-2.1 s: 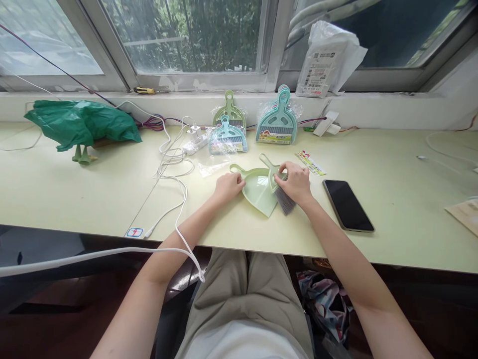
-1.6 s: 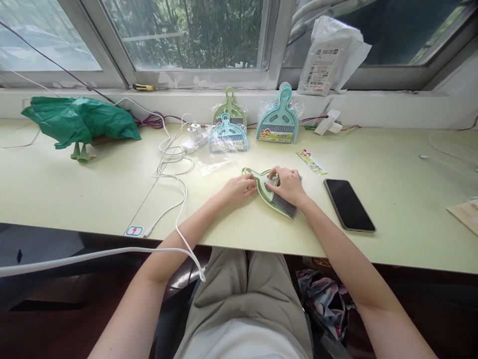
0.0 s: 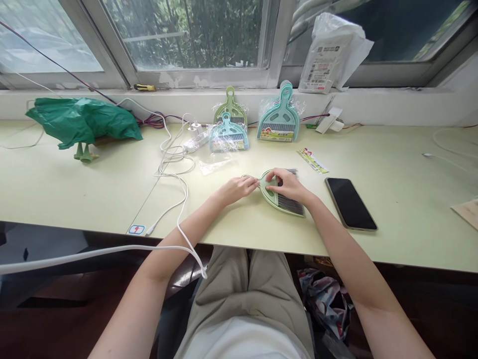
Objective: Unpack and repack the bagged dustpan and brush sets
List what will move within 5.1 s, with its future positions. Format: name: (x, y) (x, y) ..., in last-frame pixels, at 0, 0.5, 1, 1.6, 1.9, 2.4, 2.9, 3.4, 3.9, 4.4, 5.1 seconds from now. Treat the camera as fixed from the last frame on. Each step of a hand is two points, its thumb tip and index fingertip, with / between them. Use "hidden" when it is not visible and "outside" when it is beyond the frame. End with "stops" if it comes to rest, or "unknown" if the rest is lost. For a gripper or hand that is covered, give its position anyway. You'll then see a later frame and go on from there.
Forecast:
green dustpan: (279, 191) (279, 192) (279, 192) (279, 192) (279, 191) (271, 187) (270, 183) (258, 175) (250, 171) stops
green hand brush with grey bristles: (279, 190) (280, 191) (280, 191) (280, 191) (279, 190) (272, 188) (270, 184) (258, 177) (251, 172) stops
colourful paper label card: (312, 161) (312, 161) (312, 161) (312, 161) (312, 161) (312, 161) (312, 161) (308, 157) (291, 160) (285, 167) (286, 168)
left hand: (249, 185)/(257, 184) (251, 187)/(256, 187) (252, 188)/(260, 186) (251, 189)/(258, 187) (252, 186)/(259, 185) (248, 170)/(246, 165) (263, 186)/(268, 181) (249, 175)/(251, 168) (245, 173)/(244, 164) (242, 171)/(239, 163) (241, 171)/(238, 164)
right hand: (267, 187)/(267, 182) (267, 188)/(270, 185) (267, 189)/(271, 185) (267, 189)/(271, 187) (267, 187)/(271, 186) (266, 180)/(272, 180) (269, 175)/(274, 178) (296, 167)/(304, 159) (290, 172)/(295, 162) (296, 175)/(290, 170) (300, 175)/(291, 169)

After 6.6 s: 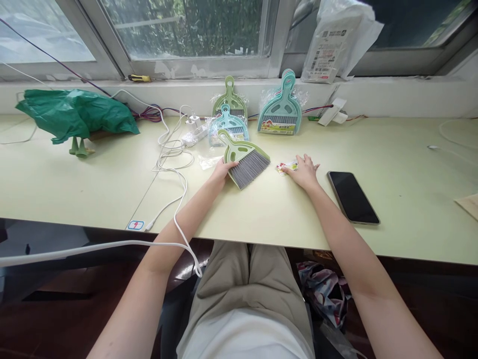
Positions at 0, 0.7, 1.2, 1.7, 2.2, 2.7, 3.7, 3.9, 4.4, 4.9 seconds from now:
green dustpan: (244, 161) (246, 162) (256, 154) (257, 154) (258, 154) (260, 155) (262, 153) (263, 153) (264, 156) (264, 158)
green hand brush with grey bristles: (245, 162) (247, 163) (254, 152) (255, 152) (255, 152) (257, 153) (260, 151) (261, 151) (262, 153) (262, 155)
colourful paper label card: (291, 166) (291, 155) (264, 167) (266, 167) (267, 164) (269, 165) (272, 163) stops
left hand: (239, 164)/(235, 157) (240, 164)/(237, 157) (253, 167)/(248, 148) (254, 174)/(247, 148) (252, 169)/(248, 149) (245, 167)/(248, 158) (240, 153)/(251, 154) (231, 150)/(241, 150) (224, 165)/(233, 164) (225, 166)/(225, 161)
right hand: (283, 167)/(295, 157) (290, 155)/(291, 145) (258, 171)/(260, 151) (264, 167)/(274, 144) (265, 165)/(265, 166) (267, 165)/(267, 165) (269, 165)/(269, 163) stops

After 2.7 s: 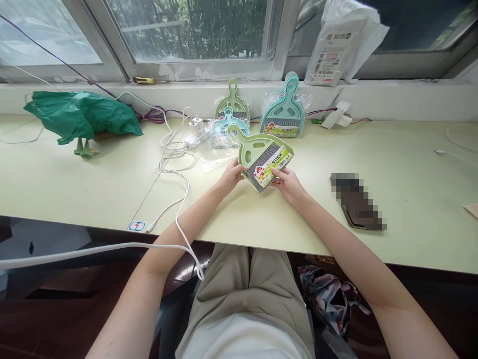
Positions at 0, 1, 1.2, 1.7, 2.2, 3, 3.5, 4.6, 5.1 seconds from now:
green dustpan: (262, 158) (265, 156) (266, 156) (267, 159) (266, 161) (263, 166) (258, 170) (267, 157) (272, 153)
green hand brush with grey bristles: (260, 156) (262, 154) (264, 154) (265, 156) (264, 158) (260, 165) (255, 169) (266, 154) (269, 150)
colourful paper label card: (272, 168) (275, 166) (276, 166) (277, 166) (277, 167) (273, 169) (268, 173) (277, 163) (282, 160)
clear plastic bag: (217, 160) (217, 160) (217, 160) (216, 163) (213, 163) (216, 154) (220, 149) (223, 131) (229, 132)
left hand: (248, 169)/(250, 160) (242, 155)/(254, 157) (234, 152)/(243, 152) (226, 167)/(235, 166) (227, 167)/(227, 163) (218, 170)/(225, 168) (227, 167)/(233, 150) (230, 152)/(213, 129) (214, 150)/(205, 145)
right hand: (270, 167)/(270, 168) (272, 167)/(271, 166) (272, 167)/(272, 166) (274, 167)/(274, 166) (275, 168)/(275, 166) (274, 171)/(272, 169) (267, 173)/(268, 172) (275, 167)/(275, 164) (279, 164)/(280, 163)

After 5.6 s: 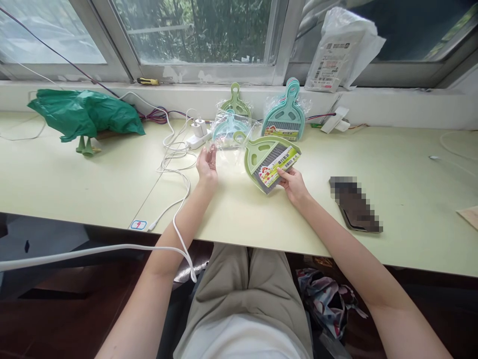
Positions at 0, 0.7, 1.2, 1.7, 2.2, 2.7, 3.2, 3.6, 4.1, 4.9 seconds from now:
green dustpan: (269, 162) (266, 161) (265, 160) (265, 159) (267, 159) (271, 155) (272, 154) (276, 152) (255, 165) (250, 173)
green hand brush with grey bristles: (267, 159) (264, 158) (263, 157) (263, 156) (265, 155) (269, 153) (270, 152) (274, 150) (253, 164) (247, 172)
colourful paper label card: (279, 166) (275, 166) (275, 167) (274, 165) (276, 165) (280, 164) (281, 164) (284, 162) (269, 172) (264, 178)
clear plastic bag: (233, 138) (243, 140) (243, 139) (246, 137) (248, 139) (258, 140) (265, 138) (267, 141) (239, 157) (234, 166)
left hand: (207, 149)/(207, 144) (245, 161)/(245, 150) (248, 164)/(250, 154) (251, 166)/(241, 140) (255, 170)/(248, 143) (264, 178)/(266, 167) (264, 173)/(268, 166) (263, 191)/(271, 169) (228, 150)/(244, 153) (230, 149)/(246, 153)
right hand: (277, 168)/(277, 167) (274, 170)/(274, 168) (274, 169)/(274, 167) (274, 170)/(274, 165) (276, 169)/(276, 164) (277, 167)/(279, 165) (277, 167)/(279, 165) (281, 165)/(282, 162) (268, 175)/(266, 170) (265, 181)/(260, 175)

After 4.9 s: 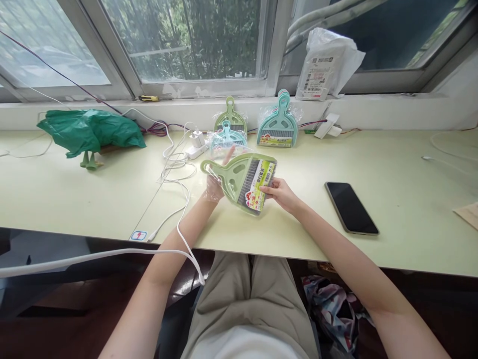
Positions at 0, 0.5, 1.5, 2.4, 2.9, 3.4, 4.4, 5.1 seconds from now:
green dustpan: (246, 181) (253, 171) (270, 160) (257, 168) (248, 176) (258, 168) (268, 161) (265, 159)
green hand brush with grey bristles: (243, 179) (251, 169) (268, 157) (255, 166) (245, 174) (256, 166) (267, 159) (264, 157)
colourful paper label card: (259, 185) (265, 177) (277, 169) (267, 175) (259, 182) (268, 175) (274, 169) (271, 169)
clear plastic bag: (231, 175) (242, 162) (266, 152) (250, 166) (245, 174) (256, 168) (267, 160) (265, 159)
left hand: (226, 158)/(242, 162) (239, 173)/(240, 172) (251, 182)/(255, 161) (219, 160)/(239, 156) (237, 165)/(256, 170) (231, 165)/(257, 169) (261, 185)/(263, 179) (258, 182)/(259, 176)
right hand: (260, 188)/(256, 182) (264, 181)/(263, 176) (274, 172)/(276, 170) (267, 178)/(266, 174) (259, 185)/(257, 180) (267, 177)/(268, 175) (273, 172)/(275, 171) (270, 174)/(271, 170)

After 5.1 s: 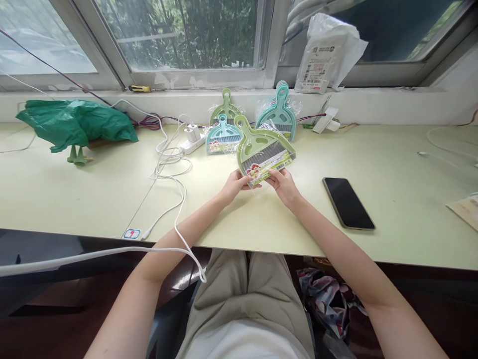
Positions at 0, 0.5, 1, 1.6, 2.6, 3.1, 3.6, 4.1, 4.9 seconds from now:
green dustpan: (263, 154) (264, 153) (264, 153) (263, 154) (248, 157) (249, 163) (250, 164) (254, 166) (255, 164)
green hand brush with grey bristles: (261, 152) (262, 151) (263, 151) (262, 152) (247, 155) (248, 161) (249, 162) (253, 164) (254, 162)
colourful paper label card: (269, 165) (269, 164) (270, 164) (268, 165) (253, 162) (250, 167) (253, 169) (257, 173) (257, 173)
clear plastic bag: (263, 154) (264, 153) (264, 153) (263, 154) (249, 160) (250, 165) (251, 165) (254, 168) (255, 166)
left hand: (255, 177)/(257, 172) (257, 177)/(256, 171) (256, 177)/(256, 172) (256, 178)/(256, 172) (238, 172)/(238, 168) (235, 173)/(237, 169) (237, 175)/(242, 172) (246, 180)/(248, 175) (251, 183)/(250, 176)
right hand: (268, 170)/(268, 166) (266, 172)/(269, 166) (269, 170)/(270, 166) (270, 170)/(270, 166) (281, 174)/(274, 172) (271, 174)/(266, 163) (271, 170)/(276, 172) (274, 170)/(279, 172) (276, 170)/(279, 173)

